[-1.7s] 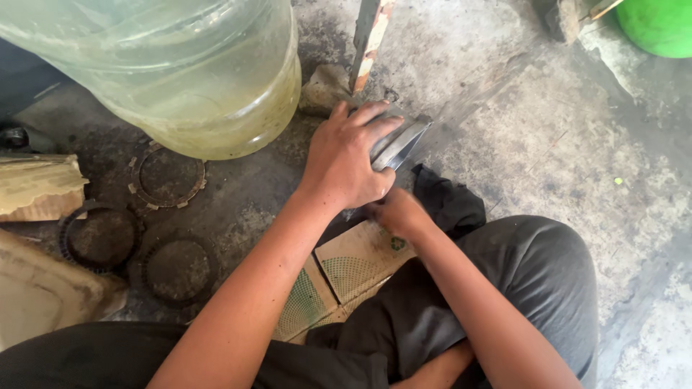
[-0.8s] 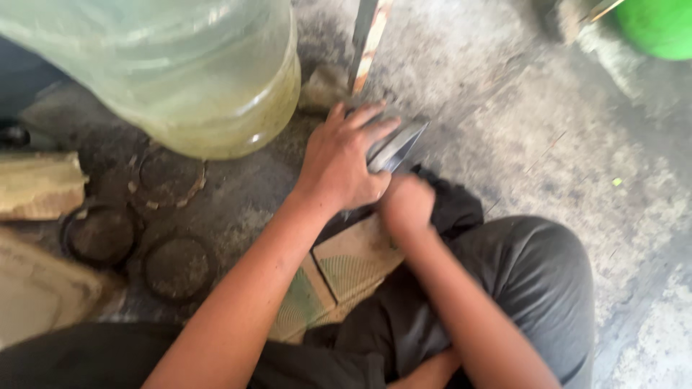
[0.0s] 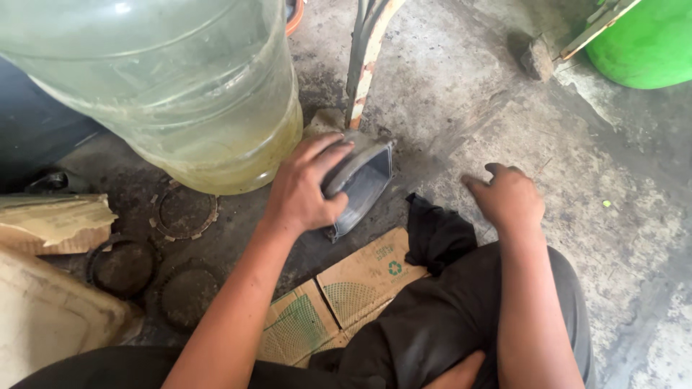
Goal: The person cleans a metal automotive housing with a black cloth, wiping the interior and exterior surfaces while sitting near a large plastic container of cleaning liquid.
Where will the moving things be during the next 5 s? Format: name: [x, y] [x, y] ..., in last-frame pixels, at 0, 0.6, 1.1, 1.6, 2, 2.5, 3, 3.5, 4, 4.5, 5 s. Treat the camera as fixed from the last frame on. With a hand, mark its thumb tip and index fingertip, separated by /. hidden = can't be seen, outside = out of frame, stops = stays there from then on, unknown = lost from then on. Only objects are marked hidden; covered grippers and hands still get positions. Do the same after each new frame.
black cloth: [438, 234] [424, 211] [421, 206] [413, 210] [424, 224] [415, 206] [403, 213] [388, 231] [393, 251] [381, 246] [383, 242]
small dark abrasive strip: [472, 188] [468, 210] stops
left hand: [336, 189]/[346, 146] [353, 189]/[364, 149] stops
right hand: [462, 176]/[488, 168] [376, 197]/[380, 184] [368, 195]/[365, 187] [364, 195]/[369, 195] [377, 208]/[376, 201] [366, 187]/[365, 172] [359, 196]/[363, 193] [367, 191]/[369, 181] [393, 208]/[389, 186] [367, 193]/[360, 169] [363, 201]/[357, 185]

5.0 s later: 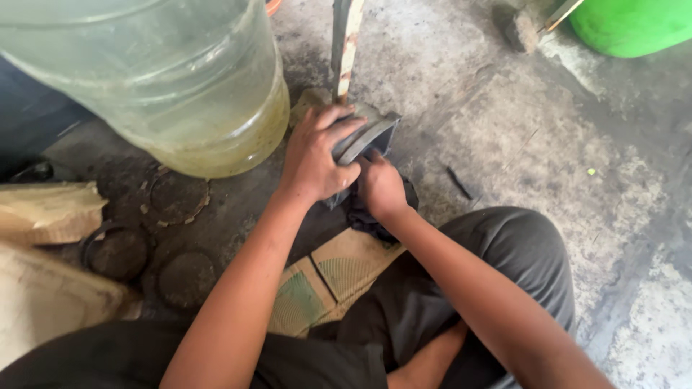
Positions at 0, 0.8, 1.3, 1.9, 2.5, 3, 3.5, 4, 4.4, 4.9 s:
gray metal housing: [358, 146] [353, 146] [325, 169] [329, 165] [333, 156] [347, 154] [348, 154] [357, 155] [357, 159] [359, 149]
black cloth: [379, 215] [376, 225] [387, 242] [389, 237] [336, 191] [355, 221] [375, 253] [366, 266] stops
small dark abrasive strip: [458, 183] [458, 183] [458, 183] [458, 183] [458, 183] [458, 183] [458, 183] [434, 172] [415, 164] [355, 186]
left hand: [348, 163]/[360, 122] [335, 166]/[347, 114] [299, 202]/[266, 145] [300, 188]/[294, 136] [309, 181]/[307, 128] [343, 183]/[342, 137] [342, 183]/[346, 133] [353, 166]/[353, 133] [334, 151]/[348, 129] [337, 144]/[348, 127]
right hand: [358, 177]/[351, 162] [360, 206]/[355, 192] [393, 230]/[382, 220] [424, 187]/[441, 177] [334, 169]/[339, 144] [338, 197]/[339, 180] [390, 241]/[376, 235] [439, 173]/[441, 171] [409, 177]/[415, 166] [353, 193]/[351, 185]

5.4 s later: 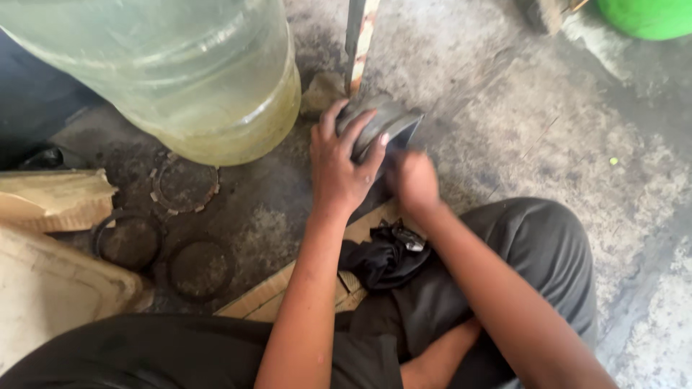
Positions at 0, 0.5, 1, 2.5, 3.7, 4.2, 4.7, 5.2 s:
gray metal housing: [376, 136] [378, 131] [380, 128] [375, 140] [339, 163] [337, 150] stops
small dark abrasive strip: [393, 158] [395, 153] [397, 148] [477, 100] [411, 123] [364, 154] [364, 160] [347, 202]
left hand: [385, 141]/[371, 114] [392, 135]/[373, 107] [391, 139]/[374, 109] [377, 153]/[315, 88] [357, 171]/[304, 111] [336, 165]/[308, 113] [343, 160]/[305, 104] [346, 159]/[308, 105]
right hand: [380, 175]/[383, 170] [369, 189]/[370, 184] [387, 166]/[393, 165] [481, 96]/[469, 96] [408, 127]/[399, 122] [368, 166]/[364, 155] [371, 185]/[366, 170] [364, 213]/[355, 198]

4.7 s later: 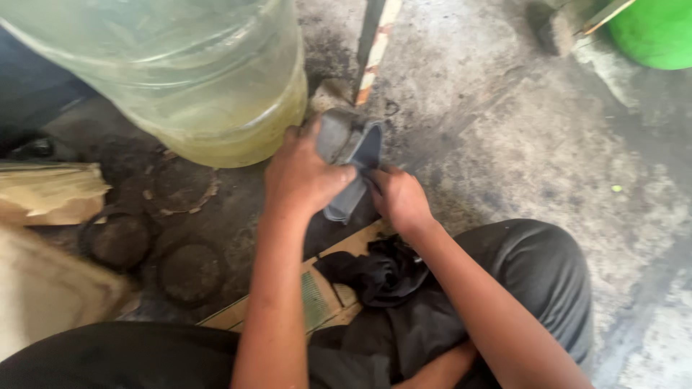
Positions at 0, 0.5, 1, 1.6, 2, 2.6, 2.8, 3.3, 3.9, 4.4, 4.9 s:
gray metal housing: [346, 160] [346, 165] [348, 165] [349, 163] [347, 174] [349, 167] [346, 166] [351, 162] [350, 165] [345, 169] [353, 173]
small dark abrasive strip: [369, 176] [349, 217] [350, 219] [351, 221] [352, 222] [349, 219] [349, 218] [371, 182] [375, 183] [378, 183] [365, 216]
right hand: [373, 200]/[369, 184] [365, 227]/[357, 212] [376, 212]/[368, 196] [374, 210]/[369, 194] [371, 235]/[368, 223] [377, 226]/[369, 214] [374, 222]/[371, 213] [373, 212]/[371, 202] [376, 216]/[372, 203] [378, 204]/[377, 193] [366, 214]/[363, 202]

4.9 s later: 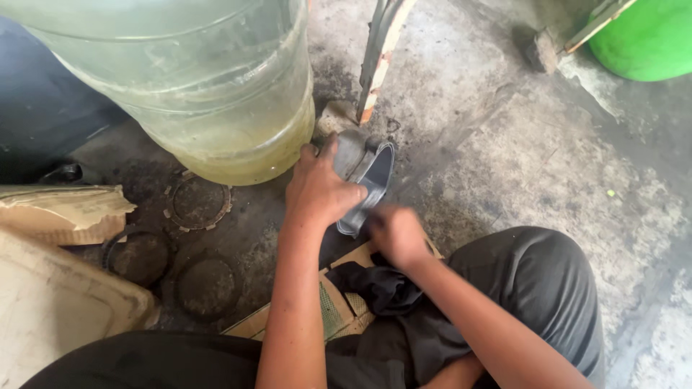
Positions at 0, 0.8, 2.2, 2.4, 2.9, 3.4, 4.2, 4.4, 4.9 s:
small dark abrasive strip: [370, 221] hidden [382, 193] [361, 226] [374, 206] [387, 187] [362, 221] [371, 211] [392, 187]
left hand: [360, 187]/[332, 128] [364, 187]/[334, 128] [361, 188]/[333, 130] [360, 184]/[334, 129] [361, 188]/[333, 134] [360, 188]/[332, 132] [359, 184]/[332, 127] [357, 189]/[327, 133] [364, 196]/[335, 143]
right hand: [371, 219]/[368, 208] [373, 236]/[374, 224] [372, 205]/[383, 206] [363, 224]/[375, 223] [365, 207]/[379, 212] [380, 196]/[393, 201] [369, 215]/[379, 212] [371, 201]/[386, 206] [383, 197]/[397, 202]

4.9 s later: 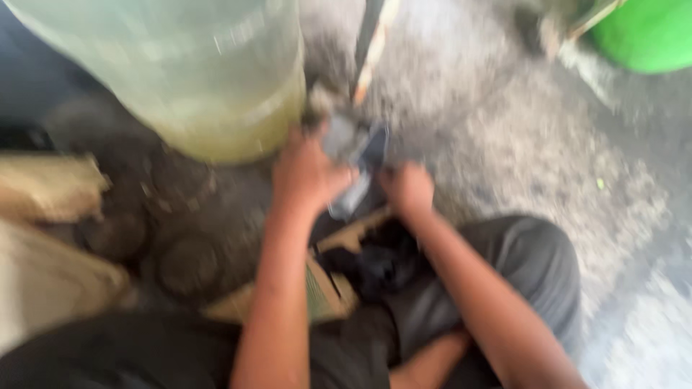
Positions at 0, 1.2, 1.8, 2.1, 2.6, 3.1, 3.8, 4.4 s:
small dark abrasive strip: [384, 171] [379, 170] [382, 165] [378, 166] hidden hidden [347, 205] [384, 175]
left hand: [355, 180]/[326, 122] [351, 175]/[322, 115] [356, 174]/[323, 116] [355, 176]/[325, 113] stops
right hand: [375, 181]/[389, 186] [369, 176]/[381, 181] [373, 174]/[386, 179] [376, 178]/[388, 182] [364, 191]/[378, 193] [359, 194]/[376, 199] [359, 201]/[368, 203] [387, 184]/[380, 173]

